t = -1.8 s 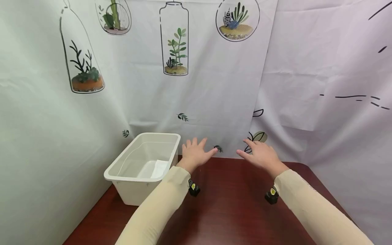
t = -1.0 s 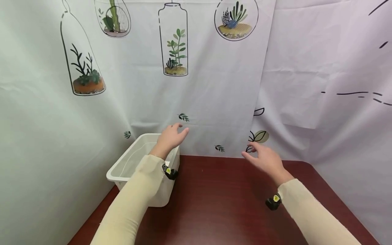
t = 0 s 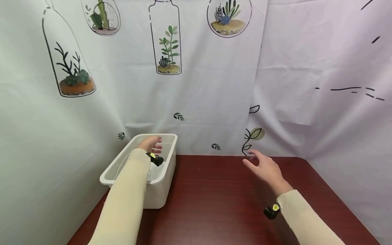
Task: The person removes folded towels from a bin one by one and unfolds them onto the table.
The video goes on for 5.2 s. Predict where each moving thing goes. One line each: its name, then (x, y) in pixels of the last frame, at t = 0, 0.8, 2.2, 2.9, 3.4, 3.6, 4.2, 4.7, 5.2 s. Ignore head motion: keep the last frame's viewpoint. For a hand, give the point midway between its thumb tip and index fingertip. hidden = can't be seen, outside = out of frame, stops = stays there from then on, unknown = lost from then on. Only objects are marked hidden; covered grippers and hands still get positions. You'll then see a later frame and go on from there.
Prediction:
white towel: (154, 172) hidden (160, 158) (157, 147) (158, 141) (159, 137) (168, 130) (180, 132) (188, 137)
left hand: (157, 141) (162, 164) (153, 150) (146, 136) (145, 126) (146, 122) (152, 114) (164, 115) (175, 120)
right hand: (244, 158) (250, 159) (254, 160) (254, 158) (253, 160) (254, 159) (253, 159) (250, 159) (246, 157)

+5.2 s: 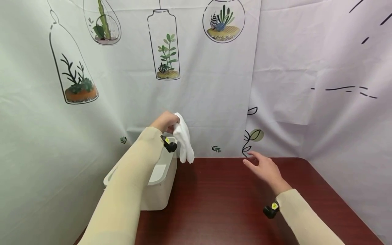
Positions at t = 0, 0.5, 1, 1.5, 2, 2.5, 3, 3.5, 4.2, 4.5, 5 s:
white towel: (183, 138) (191, 144) (197, 147) (199, 151) (190, 156) (187, 163) (193, 169) (209, 177) (214, 179) (209, 179) (209, 179)
left hand: (174, 123) (182, 129) (189, 132) (190, 135) (182, 139) (178, 147) (190, 155) (208, 165) (204, 172) (201, 173) (202, 180)
right hand: (244, 158) (237, 157) (228, 157) (222, 158) (226, 159) (230, 161) (233, 162) (236, 162) (235, 164) (231, 165) (212, 176)

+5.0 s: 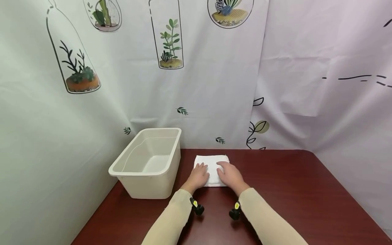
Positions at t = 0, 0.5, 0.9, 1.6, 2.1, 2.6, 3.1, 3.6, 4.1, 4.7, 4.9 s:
white towel: (212, 170) (212, 170) (212, 170) (212, 170) (212, 170) (212, 169) (212, 169) (212, 169) (212, 169) (219, 169) (222, 169)
left hand: (205, 171) (205, 175) (201, 176) (194, 180) stops
right hand: (215, 167) (214, 174) (223, 172) (208, 178) (201, 179) (203, 177) (202, 176) (209, 168) (219, 157) (235, 153) (243, 155)

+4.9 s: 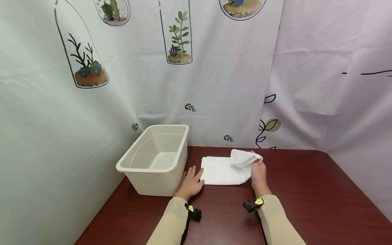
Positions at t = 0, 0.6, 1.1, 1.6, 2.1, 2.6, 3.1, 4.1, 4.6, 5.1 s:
white towel: (230, 168) (235, 170) (237, 170) stops
right hand: (253, 153) (268, 161) (275, 170) (282, 181) (268, 169) (229, 171) (239, 167) (269, 159) (274, 163) (274, 162)

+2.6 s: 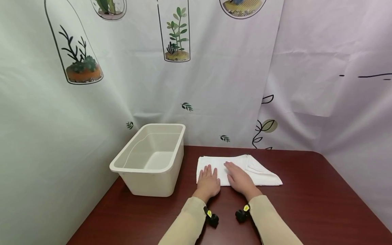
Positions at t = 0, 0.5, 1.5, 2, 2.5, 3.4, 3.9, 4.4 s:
left hand: (215, 176) (215, 174) (211, 169) (199, 159) (202, 164) (201, 155) (198, 158) (197, 166)
right hand: (225, 171) (236, 167) (265, 159) (270, 164) (270, 163) (269, 153) (274, 155) (277, 162)

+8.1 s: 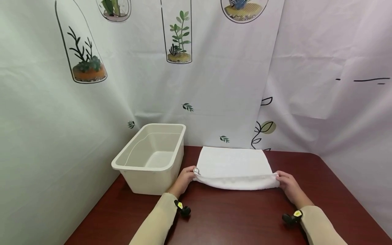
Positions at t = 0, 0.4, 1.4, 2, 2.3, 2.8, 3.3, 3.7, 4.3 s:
left hand: (194, 178) (192, 180) (210, 172) (217, 176) (213, 178) (213, 178) (212, 181) (218, 167) (218, 167)
right hand: (274, 180) (276, 184) (259, 168) (229, 170) (236, 178) (251, 180) (252, 181) (240, 165) (237, 164)

